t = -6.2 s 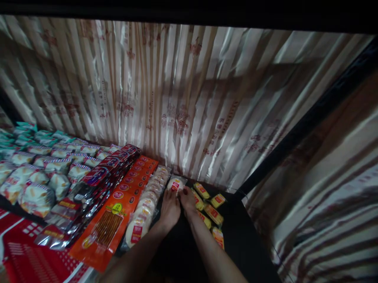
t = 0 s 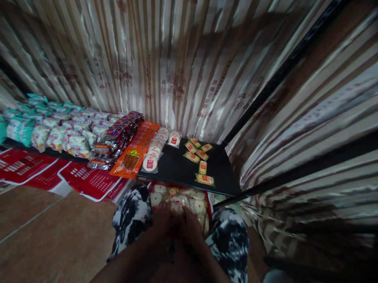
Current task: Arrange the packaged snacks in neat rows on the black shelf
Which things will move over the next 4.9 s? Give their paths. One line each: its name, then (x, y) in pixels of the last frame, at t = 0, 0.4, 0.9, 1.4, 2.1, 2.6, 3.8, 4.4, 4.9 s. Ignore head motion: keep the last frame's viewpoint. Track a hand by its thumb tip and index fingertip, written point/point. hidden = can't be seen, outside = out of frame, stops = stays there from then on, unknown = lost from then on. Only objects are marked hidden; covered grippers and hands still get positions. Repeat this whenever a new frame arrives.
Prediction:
round white rice cracker packet: hidden (176, 207) (177, 194) (178, 169) (174, 144) stops
round white rice cracker packet: hidden hidden hidden hidden hidden hidden hidden (179, 201) (177, 176)
left hand: (175, 216)/(171, 203) (170, 212)/(172, 203) (170, 191)/(171, 189) (171, 168)/(171, 166) (174, 155)/(176, 147) (175, 153)/(176, 147) (172, 210)/(175, 204) (176, 199)/(174, 195) (172, 175)/(171, 173)
right hand: (184, 216)/(182, 208) (183, 212)/(181, 216) (185, 188)/(185, 186) (183, 168)/(186, 165) (179, 146)/(179, 143) (178, 146)/(179, 143) (182, 214)/(181, 209) (187, 194)/(185, 191) (183, 178)/(181, 176)

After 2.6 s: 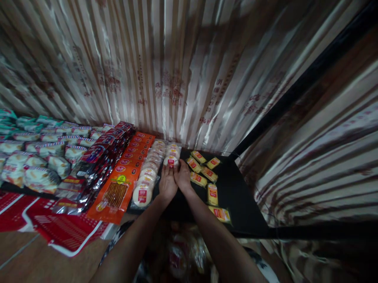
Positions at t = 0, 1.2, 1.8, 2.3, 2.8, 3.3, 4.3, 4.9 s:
round white rice cracker packet: hidden hidden (183, 264) (178, 221) (172, 177) (170, 169) stops
left hand: (173, 177)/(175, 167) (173, 267)/(177, 252) (179, 259)/(176, 249) (171, 220)/(170, 213) (172, 199)/(173, 181) (172, 187)/(172, 175) (179, 259)/(181, 246) (175, 237)/(175, 235)
right hand: (177, 167)/(178, 161) (188, 275)/(186, 261) (195, 253)/(191, 243) (186, 227)/(184, 219) (178, 180)/(179, 175) (175, 174)/(176, 170) (193, 257)/(188, 248) (193, 240)/(196, 224)

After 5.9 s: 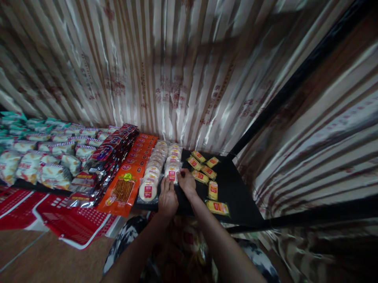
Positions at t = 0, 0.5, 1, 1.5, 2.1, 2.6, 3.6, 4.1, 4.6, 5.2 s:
round white rice cracker packet: hidden hidden hidden (188, 241) (183, 248) (179, 228) (172, 181) stops
left hand: (172, 192)/(173, 180) (171, 191)/(173, 180) (175, 237)/(181, 235) (185, 265)/(189, 263) (184, 256)/(181, 241) (175, 231)/(175, 224) (171, 200)/(173, 187) (168, 214)/(175, 212) (166, 262)/(170, 244) (181, 259)/(174, 231)
right hand: (179, 173)/(179, 172) (179, 175)/(180, 171) (188, 225)/(185, 220) (201, 242)/(200, 229) (191, 247)/(183, 239) (191, 227)/(192, 215) (177, 184)/(178, 180) (186, 200)/(183, 194) (175, 247)/(170, 248) (196, 243)/(192, 238)

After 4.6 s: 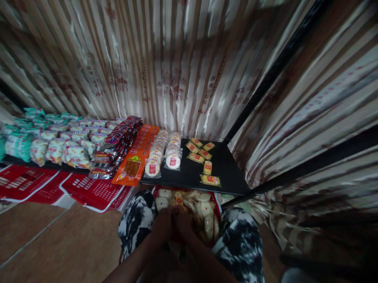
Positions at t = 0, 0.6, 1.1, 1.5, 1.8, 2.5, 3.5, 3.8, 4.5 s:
round white rice cracker packet: hidden (180, 201) (179, 192) (176, 173) (173, 167) stops
round white rice cracker packet: hidden hidden hidden hidden hidden hidden (167, 205) (172, 198) (176, 200)
left hand: (169, 218)/(172, 208) (180, 211)/(175, 196) (175, 198)/(172, 189) (172, 186)/(172, 173) (172, 182)/(174, 170) (169, 201)/(172, 199) (165, 210)/(163, 202) (170, 203)/(167, 198) (172, 202)/(177, 196)
right hand: (176, 211)/(172, 212) (191, 200)/(189, 197) (188, 192)/(189, 191) (182, 174)/(184, 175) (180, 168)/(180, 168) (176, 193)/(172, 192) (177, 208)/(171, 200) (181, 202)/(176, 201) (182, 201)/(176, 192)

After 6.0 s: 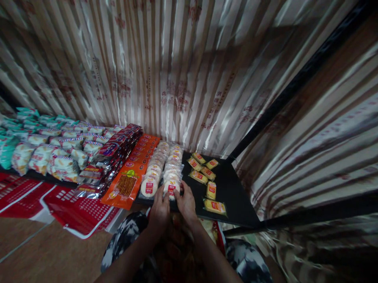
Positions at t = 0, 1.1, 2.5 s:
left hand: (166, 200)/(170, 192) (173, 267)/(178, 261) (174, 271)/(181, 241)
right hand: (177, 190)/(181, 181) (201, 246)/(202, 235) (203, 263)/(200, 257)

